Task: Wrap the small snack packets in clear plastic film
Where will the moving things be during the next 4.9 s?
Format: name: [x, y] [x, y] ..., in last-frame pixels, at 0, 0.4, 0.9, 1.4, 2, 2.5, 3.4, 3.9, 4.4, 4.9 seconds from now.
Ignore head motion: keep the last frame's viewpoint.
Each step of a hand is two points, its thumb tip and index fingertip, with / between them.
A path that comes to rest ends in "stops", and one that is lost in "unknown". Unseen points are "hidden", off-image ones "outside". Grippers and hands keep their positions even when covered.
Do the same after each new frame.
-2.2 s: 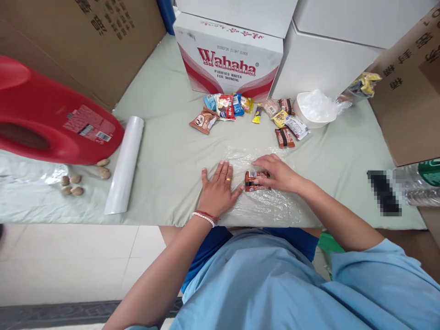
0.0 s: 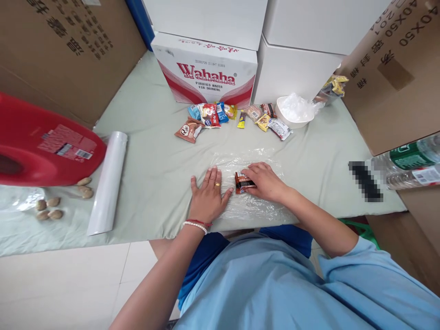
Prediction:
orange-brown snack packet with black stripe: [246, 183] [248, 184] [253, 181] [253, 181] [253, 181] [255, 177] [253, 183] [251, 183] [243, 184] [242, 184]
clear plastic film sheet: [249, 189] [249, 189] [249, 189] [252, 181] [248, 175] [252, 174] [255, 180] [255, 180] [244, 183] [248, 184]
left hand: [230, 188]/[222, 169] [230, 188]/[222, 170] [216, 204]/[229, 189] [215, 211]/[215, 213] [185, 172]/[184, 168] [256, 180]/[252, 168] [247, 177]/[252, 173] [244, 176]/[234, 170] [218, 175]/[216, 166] [227, 180]/[224, 181]
right hand: [246, 190]/[240, 174] [247, 191]/[242, 174] [278, 221]/[272, 205] [287, 206]/[280, 207] [272, 158]/[268, 156] [243, 157]/[241, 150] [252, 156]/[252, 159] [251, 163]/[250, 166] [251, 192]/[246, 196] [252, 194]/[237, 191]

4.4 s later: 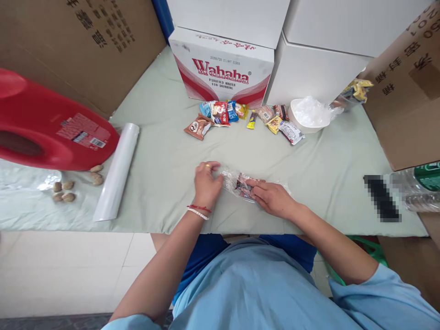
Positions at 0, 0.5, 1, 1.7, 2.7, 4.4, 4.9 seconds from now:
orange-brown snack packet with black stripe: [247, 187] [246, 186] [252, 186] [258, 188] [266, 183] hidden hidden
clear plastic film sheet: [247, 186] [251, 187] [257, 187] [266, 190] [265, 184] hidden hidden
left hand: [222, 175]/[221, 166] [231, 181]/[228, 182] [251, 189]/[256, 182] [258, 196]/[262, 188] [274, 214]/[285, 208] unknown
right hand: [254, 196]/[249, 199] [255, 198]/[239, 193] [262, 196]/[253, 197] [273, 183]/[277, 187] [278, 186]/[274, 186] [369, 63]/[367, 63] [401, 69]/[384, 77]

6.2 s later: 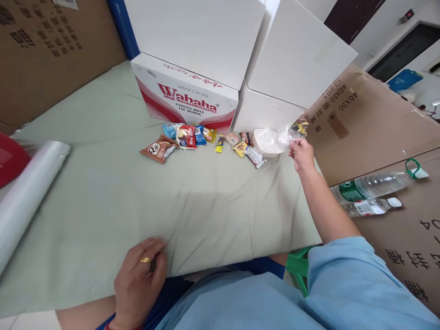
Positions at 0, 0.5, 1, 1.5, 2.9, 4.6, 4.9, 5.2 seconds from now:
clear plastic film sheet: [287, 138] [225, 222] [166, 254] [164, 263] [223, 232] [220, 227] [228, 225] [232, 219]
left hand: [164, 248]/[168, 243] [219, 219]/[212, 208] [166, 245]/[162, 248] [154, 267]/[150, 258] [212, 242]/[206, 239] [164, 245]/[156, 242] [203, 240]/[202, 229] [233, 251]/[232, 225]
right hand: [287, 141]/[290, 143] [236, 224]/[234, 213] [293, 147]/[296, 141] unknown

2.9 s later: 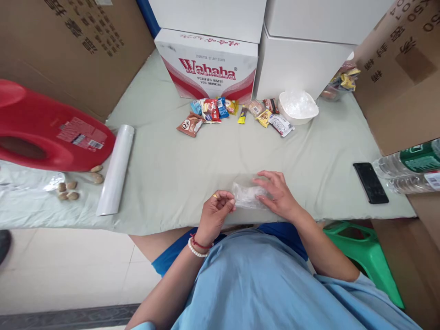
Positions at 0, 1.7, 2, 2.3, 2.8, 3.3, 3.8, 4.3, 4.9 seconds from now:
clear plastic film sheet: [246, 194] [246, 191] [252, 188] [256, 184] [256, 186] [249, 185] [245, 163] [245, 171] [243, 169]
left hand: [236, 199]/[232, 198] [200, 199]/[195, 197] [227, 196]/[227, 188] [256, 210]/[254, 189] [247, 202]/[250, 196] [221, 168]/[217, 174] [223, 156]/[216, 163] [209, 162]/[209, 163] [206, 185]/[219, 187]
right hand: [257, 194]/[254, 184] [287, 171]/[286, 175] [287, 170]/[285, 173] [287, 168]/[285, 172] [288, 168]/[287, 172] [282, 162]/[282, 166] [253, 178]/[249, 166] [270, 209]/[262, 194] [263, 188]/[256, 180]

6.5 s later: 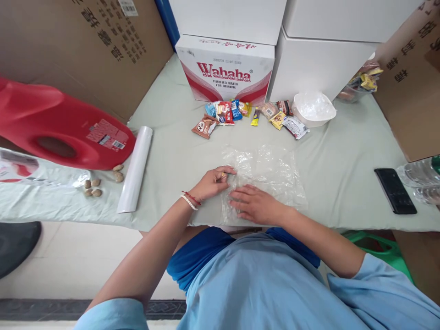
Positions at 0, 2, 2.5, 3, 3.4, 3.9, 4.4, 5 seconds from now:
pale peach snack packet: [269, 110] [256, 139] [240, 171] [240, 171] [240, 171] hidden hidden hidden
blue snack packet: [236, 110] [236, 110] [236, 110] [239, 109] [254, 168] [249, 175] [256, 174] [257, 173]
left hand: [230, 184]/[219, 186] [236, 169]/[233, 154] [234, 168]/[232, 155] [234, 168]/[233, 154] [234, 168]/[233, 154] [235, 168]/[233, 154] [237, 170]/[232, 157] [231, 176]/[231, 163]
right hand: [238, 215]/[229, 205] [257, 147]/[254, 132] [246, 157]/[243, 152] [244, 109]/[242, 109] [258, 160]/[256, 163] [254, 182]/[241, 167] [258, 183]/[250, 164] [255, 182]/[253, 167]

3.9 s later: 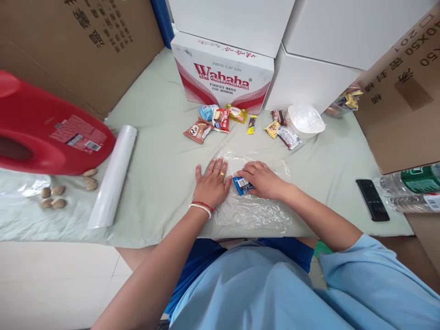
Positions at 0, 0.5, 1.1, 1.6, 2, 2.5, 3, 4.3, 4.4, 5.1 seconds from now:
clear plastic film sheet: [252, 193] [252, 193] [252, 193] [252, 193] [252, 193] [250, 190] [250, 179] [254, 176] [254, 177] [246, 185]
blue snack packet: [244, 183] [252, 183] [253, 182] [253, 185] [253, 185] [253, 185] [253, 185] [252, 183] [252, 183] [249, 185]
left hand: [230, 176]/[227, 161] [232, 178]/[227, 164] [226, 185]/[226, 170] [221, 193]/[226, 175] [215, 237]/[218, 226] [217, 227]/[219, 220] [216, 194]/[216, 195] [252, 187]/[253, 181] [251, 187]/[253, 180] [231, 186]/[234, 184]
right hand: [249, 191]/[236, 175] [253, 192]/[246, 173] [250, 191]/[248, 175] [263, 191]/[261, 173] [283, 223]/[279, 222] [289, 207]/[287, 210] [288, 187]/[287, 189] [255, 156]/[254, 156] [257, 160]/[254, 159] [257, 189]/[242, 187]

